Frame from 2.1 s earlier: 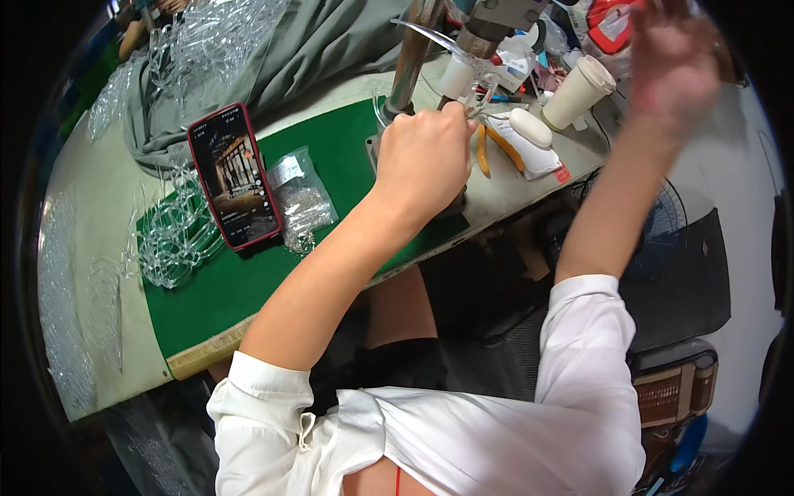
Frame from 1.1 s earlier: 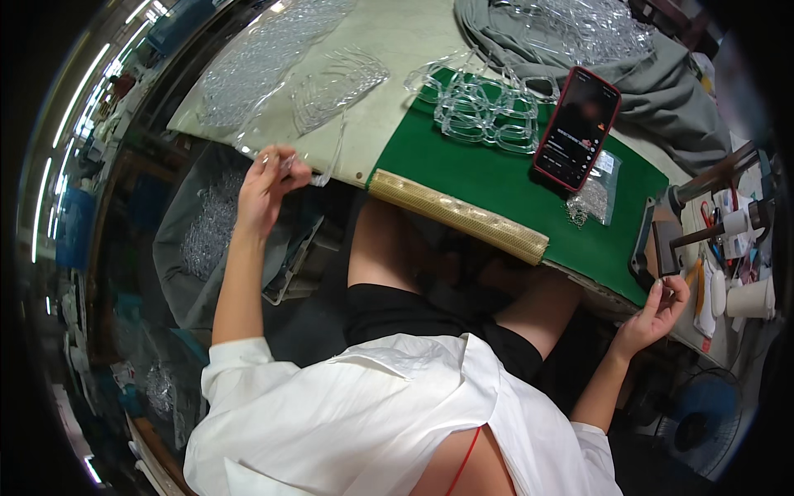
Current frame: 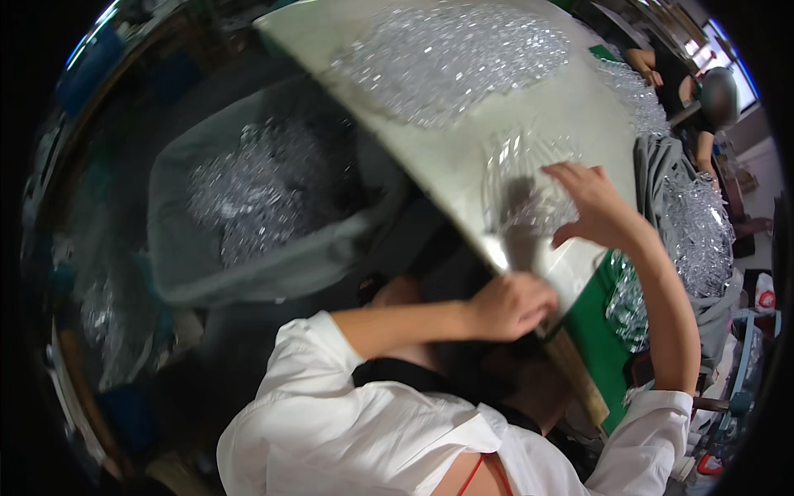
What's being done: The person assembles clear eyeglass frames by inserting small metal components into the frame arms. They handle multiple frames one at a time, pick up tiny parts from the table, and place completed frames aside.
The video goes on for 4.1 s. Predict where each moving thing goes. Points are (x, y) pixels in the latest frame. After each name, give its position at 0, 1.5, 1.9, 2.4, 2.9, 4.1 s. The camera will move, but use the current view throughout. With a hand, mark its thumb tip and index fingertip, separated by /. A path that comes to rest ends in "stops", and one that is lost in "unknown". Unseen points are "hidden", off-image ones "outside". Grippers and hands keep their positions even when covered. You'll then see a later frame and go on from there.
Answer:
large stack of clear eyeglass frames: (449, 60) (452, 56) (443, 85) (465, 82) (518, 71) (401, 137)
left hand: (543, 311)/(547, 305) (354, 56)/(326, 75) outside/(328, 7) (487, 24)/(433, 26) (531, 3)/(484, 13) (280, 143)/(284, 154)
right hand: (559, 240)/(550, 170) (531, 44)/(515, 69) (534, 52)/(522, 84) (544, 56)/(524, 83) (590, 52)/(575, 70) (501, 99)/(491, 151)

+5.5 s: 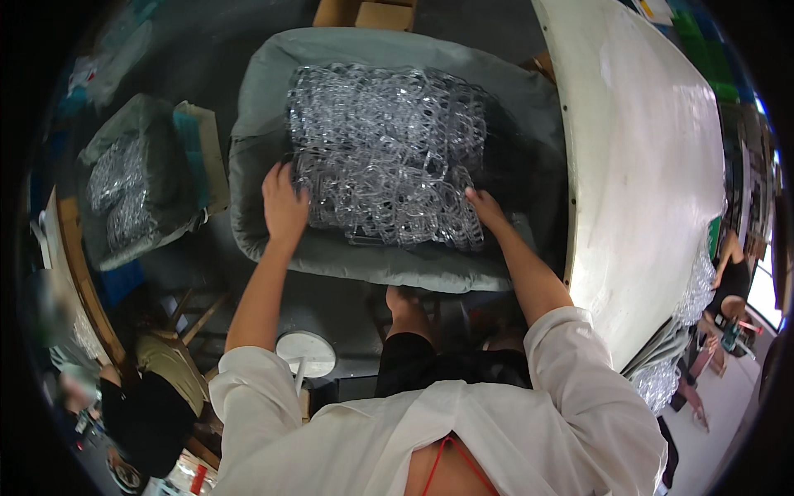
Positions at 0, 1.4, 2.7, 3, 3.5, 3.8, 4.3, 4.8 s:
large stack of clear eyeglass frames: (387, 198) (397, 137) stops
grey cloth sack: (658, 353) (658, 353) (617, 414) (616, 423) stops
tangled bunch of clear eyeglass frames: hidden hidden (643, 395) (643, 395) (647, 386) (659, 398) (652, 417) (601, 398)
left hand: (310, 192)/(293, 162) (567, 412)/(602, 415) (612, 373)/(617, 366) (635, 383)/(639, 377) (640, 391)/(648, 367) (651, 401)/(662, 384) (646, 427)/(661, 415) (587, 408)/(601, 409)
right hand: (464, 189)/(471, 194) (455, 368)/(462, 357) (588, 438)/(591, 437) (625, 411)/(622, 411) (634, 385)/(640, 378) (649, 399)/(657, 390) (656, 415)/(669, 394) (628, 407)/(641, 406)

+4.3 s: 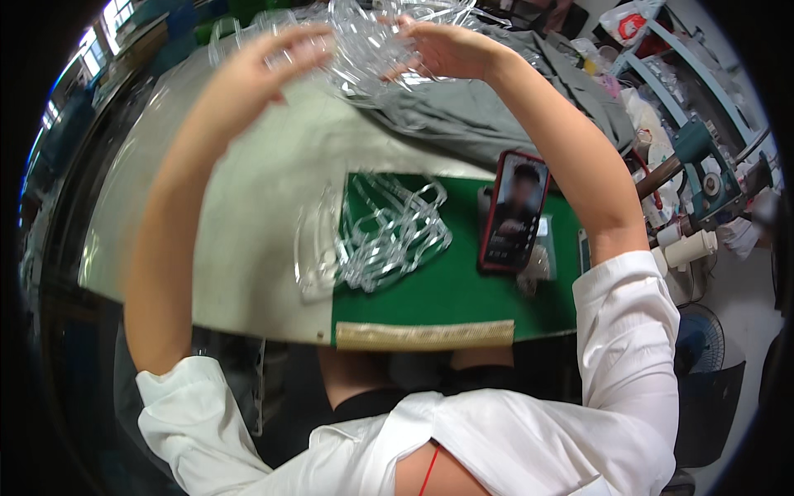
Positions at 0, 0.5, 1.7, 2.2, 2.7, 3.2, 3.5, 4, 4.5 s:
tangled bunch of clear eyeglass frames: (362, 50) (389, 190) stops
clear eyeglass frame: hidden hidden (377, 297) (480, 370) (492, 284) (520, 337) (520, 339) stops
left hand: (325, 64)/(329, 35) (318, 251)/(316, 216) (381, 252)/(382, 227) (504, 381)/(500, 348) (493, 297)/(496, 259) (532, 387)/(513, 306) (530, 383)/(513, 302) (524, 389)/(513, 306) (525, 390)/(518, 309)
right hand: (399, 32)/(372, 28) (445, 103)/(452, 71) (503, 322)/(519, 281) (521, 346)/(536, 300) (532, 330)/(542, 296) (561, 319)/(561, 307) (559, 313)/(557, 308) (560, 316)/(559, 309) (561, 309)/(560, 301)

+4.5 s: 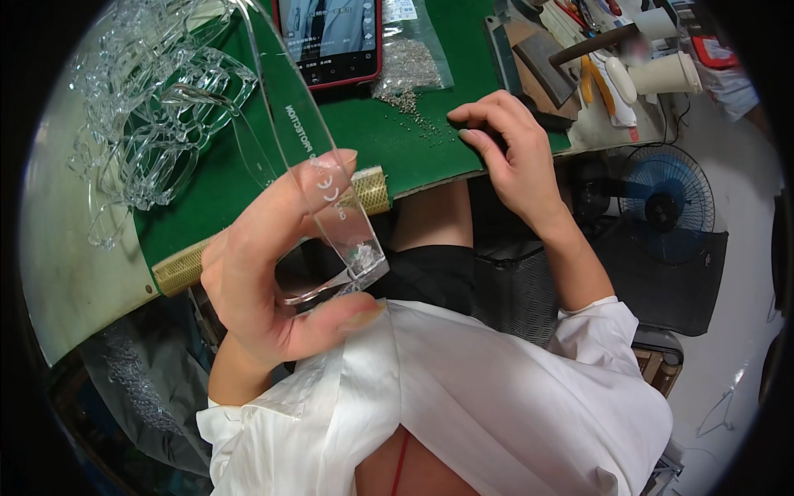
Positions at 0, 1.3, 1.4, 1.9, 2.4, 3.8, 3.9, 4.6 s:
clear eyeglass frame: (329, 242) (343, 256) (344, 256) (366, 265) (534, 194) (535, 191) (536, 190) (585, 79)
left hand: (376, 343)/(304, 158) (396, 358)/(326, 166) (396, 358)/(326, 166) (413, 376)/(337, 152) (527, 243)/(535, 108) (541, 237)/(544, 106) (541, 237)/(543, 106) (590, 127)/(591, 41)
right hand: (471, 132)/(465, 120) (461, 130)/(466, 124) (461, 136)/(466, 128) (454, 132)/(462, 129) (591, 232)/(592, 180) (571, 195)/(575, 170) (570, 195)/(575, 169) (628, 115)/(611, 74)

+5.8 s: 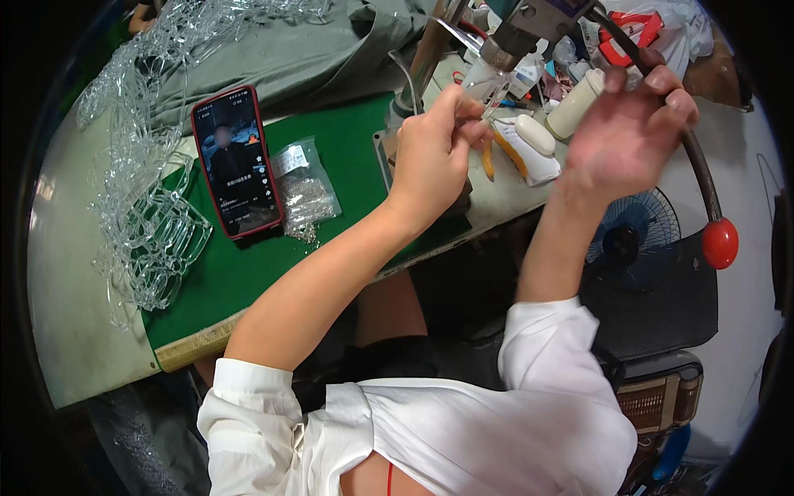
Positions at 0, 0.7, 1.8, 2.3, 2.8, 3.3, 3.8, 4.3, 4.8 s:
clear eyeglass frame: (471, 93) (241, 269) (199, 396) (361, 297) (360, 295) (362, 293) (297, 282) (227, 306) (356, 289)
press lever with red knob: (689, 143) hidden hidden outside stops
left hand: (474, 125)/(471, 119) (251, 257)/(241, 169) (208, 413)/(174, 302) (370, 342)/(341, 242) (375, 331)/(339, 238) (378, 327)/(335, 236) (283, 327)/(291, 218) (205, 342)/(222, 206) (356, 335)/(339, 229)
right hand: (705, 73)/(687, 54) (362, 208)/(341, 186) (348, 244)/(355, 243) (330, 325)/(348, 282) (340, 307)/(344, 278) (341, 298)/(351, 274) (364, 214)/(363, 211) (355, 248)/(357, 241) (337, 289)/(352, 261)

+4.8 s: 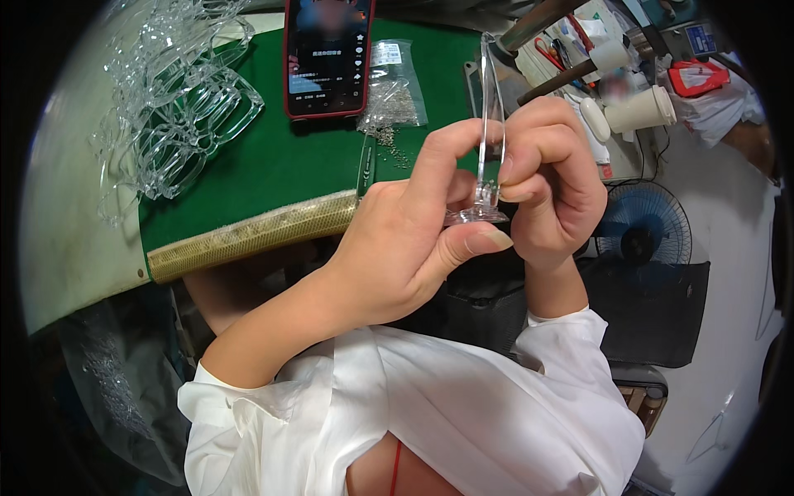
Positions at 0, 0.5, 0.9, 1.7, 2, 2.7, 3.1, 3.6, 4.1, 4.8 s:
clear eyeglass frame: (474, 198) (472, 197) (538, 124) (600, 62) (592, 58) (38, 258) (78, 223) (85, 238) stops
clear eyeglass frame: hidden hidden hidden hidden hidden hidden hidden hidden (166, 312) (308, 255)
left hand: (505, 243)/(468, 130) (510, 238)/(470, 127) (540, 164)/(537, 112) (584, 93)/(562, 91) (586, 92)/(562, 92) (40, 267)/(43, 248) (73, 212)/(76, 216) unknown
right hand: (498, 184)/(504, 162) (497, 186)/(501, 157) (561, 143)/(551, 122) (628, 69)/(625, 61) unknown

